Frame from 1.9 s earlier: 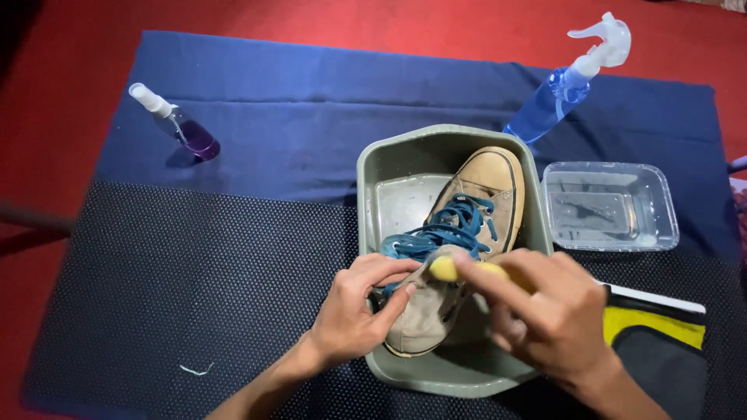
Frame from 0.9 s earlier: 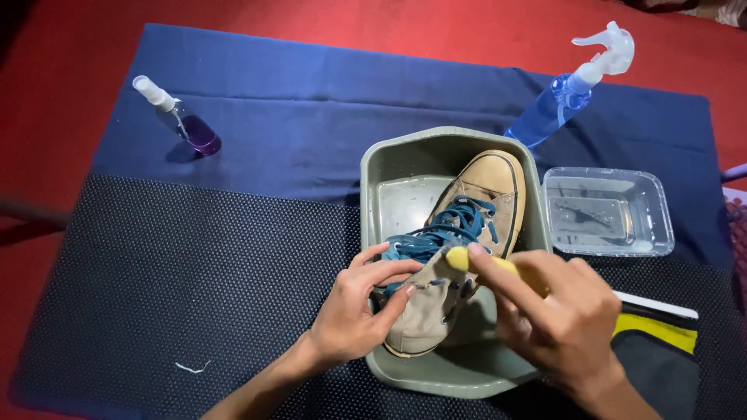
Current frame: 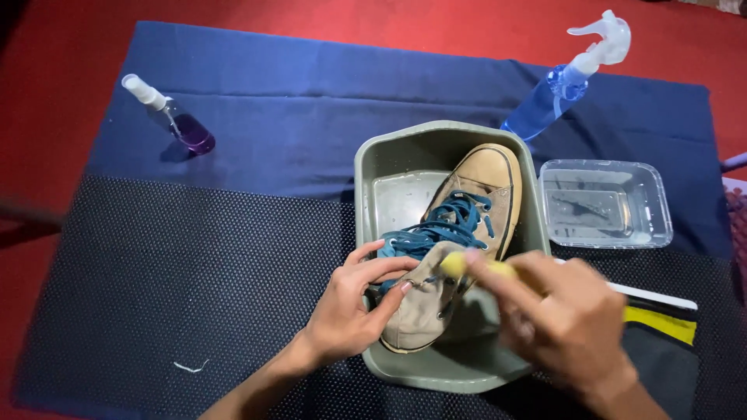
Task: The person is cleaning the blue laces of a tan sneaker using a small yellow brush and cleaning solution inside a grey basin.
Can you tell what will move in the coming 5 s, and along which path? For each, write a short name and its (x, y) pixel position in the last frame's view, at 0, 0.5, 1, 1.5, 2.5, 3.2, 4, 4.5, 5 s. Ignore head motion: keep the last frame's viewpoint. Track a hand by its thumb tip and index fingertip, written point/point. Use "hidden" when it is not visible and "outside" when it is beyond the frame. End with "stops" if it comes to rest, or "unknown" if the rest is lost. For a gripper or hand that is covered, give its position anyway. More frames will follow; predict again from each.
small yellow brush: (497, 270) (505, 265) (514, 262) (509, 266) (486, 299) (477, 305) (463, 307) (459, 299) (480, 303)
left hand: (410, 286)/(418, 266) (413, 296)/(429, 261) (425, 300)/(431, 264) (436, 265)/(445, 264) (430, 264)/(440, 237) (420, 278)/(399, 280) (421, 267)/(406, 282) (424, 268)/(419, 274) (424, 269)/(402, 277)
right hand: (500, 275)/(468, 255) (508, 267)/(476, 249) (510, 261)/(484, 245) (516, 268)/(479, 255) (469, 326)/(425, 288) (449, 308)/(407, 295) (442, 325)/(403, 319) (437, 315)/(395, 312) (456, 319)/(416, 310)

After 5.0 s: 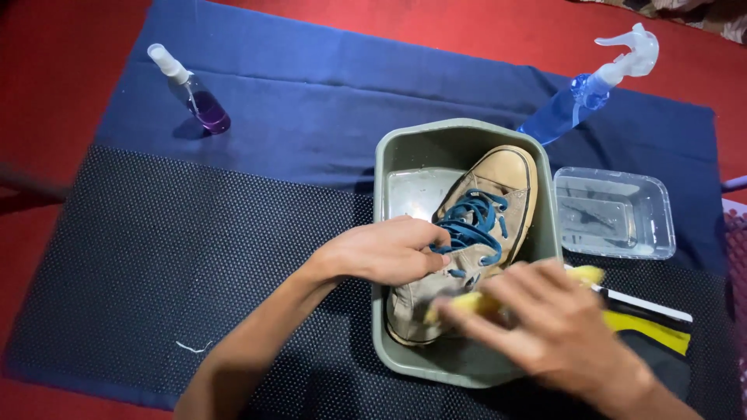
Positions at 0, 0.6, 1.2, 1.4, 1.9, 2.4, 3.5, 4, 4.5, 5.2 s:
small yellow brush: (507, 295) (515, 293) (490, 307) (485, 303) (482, 280) (495, 267) (529, 289) (535, 295) (523, 301) (535, 281)
left hand: (445, 261)/(421, 268) (450, 259)/(436, 277) (448, 254)/(447, 263) (445, 255)/(436, 271) (444, 248)/(449, 257) (440, 248)/(449, 246) (451, 264)/(439, 258) (450, 252)/(433, 258) (447, 248)/(435, 251) (445, 252)/(437, 251)
right hand: (481, 310)/(440, 299) (491, 296)/(446, 294) (456, 322)/(425, 314) (457, 319)/(416, 308) (447, 304)/(415, 296) (461, 287)/(429, 288) (502, 300)/(469, 296) (501, 305)/(466, 295) (498, 303)/(462, 305) (503, 290)/(474, 291)

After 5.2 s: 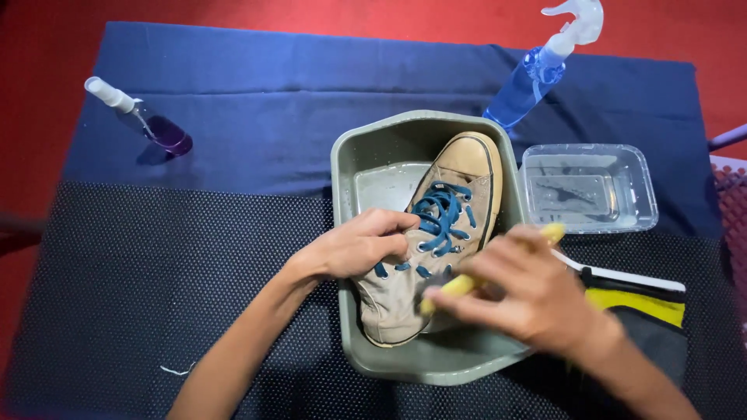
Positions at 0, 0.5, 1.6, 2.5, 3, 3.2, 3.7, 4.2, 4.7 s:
small yellow brush: (487, 272) (515, 245) (488, 262) (548, 217) (521, 220) (514, 235) (497, 231) (481, 239) (491, 226)
left hand: (402, 250)/(393, 251) (402, 252)/(393, 251) (427, 232)/(399, 251) (425, 237)/(416, 252) (412, 245)/(407, 237) (412, 245)/(409, 233) (414, 242)/(399, 238) (414, 237)/(406, 247) (411, 233)/(403, 254)
right hand: (457, 285)/(426, 290) (505, 282)/(454, 252) (447, 274)/(424, 262) (550, 239)/(486, 208) (523, 232)/(478, 209) (505, 249)/(457, 229) (505, 248)/(450, 219) (490, 255)/(433, 236) (502, 244)/(450, 223)

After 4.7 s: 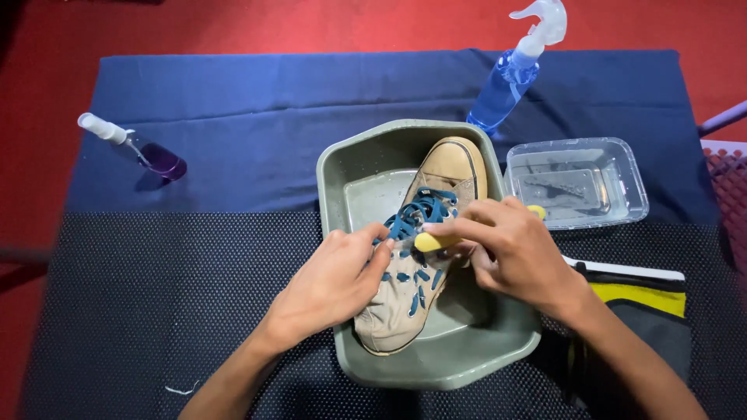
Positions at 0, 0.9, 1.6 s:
small yellow brush: (473, 230) (465, 229) (541, 202)
left hand: (392, 242)/(387, 263) (386, 246)/(397, 262) (395, 250)/(396, 251)
right hand: (486, 247)/(432, 230) (457, 236)/(429, 236) (532, 221)/(502, 187)

